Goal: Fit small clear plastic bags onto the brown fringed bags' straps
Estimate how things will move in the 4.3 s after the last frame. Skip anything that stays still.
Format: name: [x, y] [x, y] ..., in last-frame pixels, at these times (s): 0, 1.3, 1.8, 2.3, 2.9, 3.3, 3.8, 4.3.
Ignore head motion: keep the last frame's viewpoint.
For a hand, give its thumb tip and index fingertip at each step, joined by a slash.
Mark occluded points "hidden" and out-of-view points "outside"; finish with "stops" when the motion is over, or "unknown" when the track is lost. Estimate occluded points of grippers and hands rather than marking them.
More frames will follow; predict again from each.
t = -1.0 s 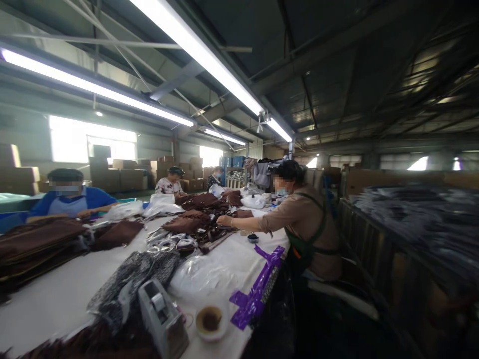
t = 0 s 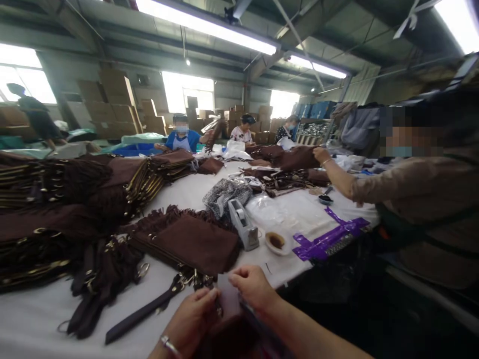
small clear plastic bag: [228, 295] [222, 312] [211, 308] [201, 304] [198, 297] [198, 291] [203, 289] [203, 289]
brown fringed bag with strap: [196, 244] [193, 243] [192, 242] [192, 241] [183, 248] [184, 246] [186, 241] [188, 241]
left hand: [222, 290]/[219, 295] [215, 295]/[213, 302] unknown
right hand: [229, 277]/[230, 283] [216, 290]/[222, 296] unknown

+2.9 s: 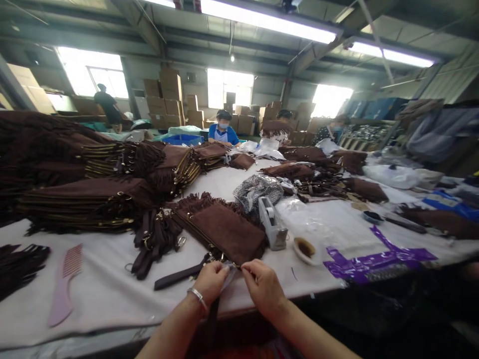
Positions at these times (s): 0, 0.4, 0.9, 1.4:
left hand: [230, 267]/[230, 275] [226, 275]/[231, 271] [233, 268]/[230, 277] [238, 262]/[232, 274]
right hand: [245, 273]/[239, 274] [232, 274]/[229, 266] [238, 258]/[238, 261] [239, 266]/[236, 268]

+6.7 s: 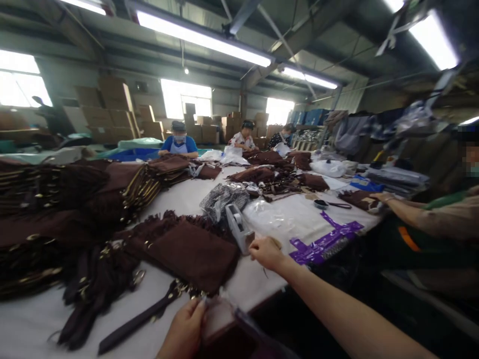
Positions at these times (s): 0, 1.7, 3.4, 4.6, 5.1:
small clear plastic bag: [204, 302] [204, 319] [209, 320] hidden hidden
left hand: [207, 301]/[207, 315] [197, 316]/[200, 329] [209, 324]/[209, 350] unknown
right hand: [251, 255]/[248, 259] [208, 318]/[205, 317] [209, 311]/[221, 326] unknown

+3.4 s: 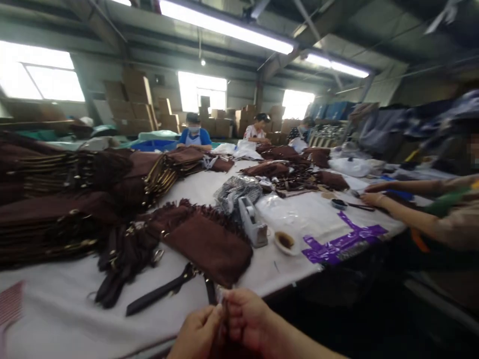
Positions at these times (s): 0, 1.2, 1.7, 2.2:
small clear plastic bag: [222, 302] hidden hidden [226, 321]
brown fringed bag with strap: [207, 245] hidden hidden [217, 249]

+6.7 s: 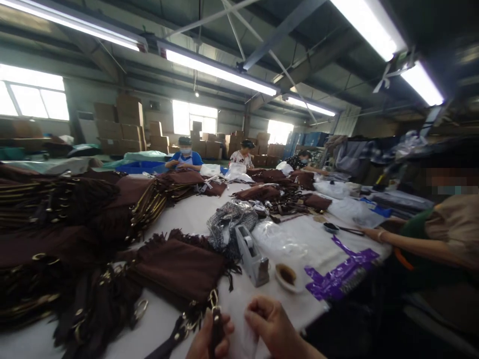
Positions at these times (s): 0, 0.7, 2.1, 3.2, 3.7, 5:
small clear plastic bag: [248, 336] outside outside outside outside outside
brown fringed bag with strap: [180, 271] [188, 275] [198, 276] stops
left hand: [215, 307]/[226, 321] [243, 332]/[235, 334] [251, 357]/[250, 346] [257, 353]/[256, 344] [255, 358]/[255, 348] outside/[255, 347]
right hand: [245, 316]/[250, 326] [247, 343]/[251, 356] outside outside outside outside

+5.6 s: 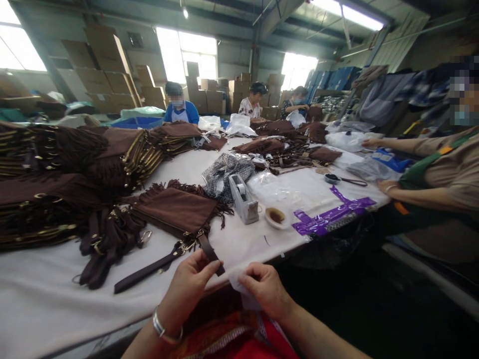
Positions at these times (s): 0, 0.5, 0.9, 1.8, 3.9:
small clear plastic bag: [238, 281] [235, 283] [233, 283] [221, 255] [216, 260]
left hand: [223, 263]/[223, 262] [228, 263]/[228, 262] [231, 269]/[230, 267] unknown
right hand: [239, 277]/[245, 286] [236, 277]/[237, 283] [233, 277]/[232, 280] [226, 249]/[229, 258] [216, 243]/[218, 248]

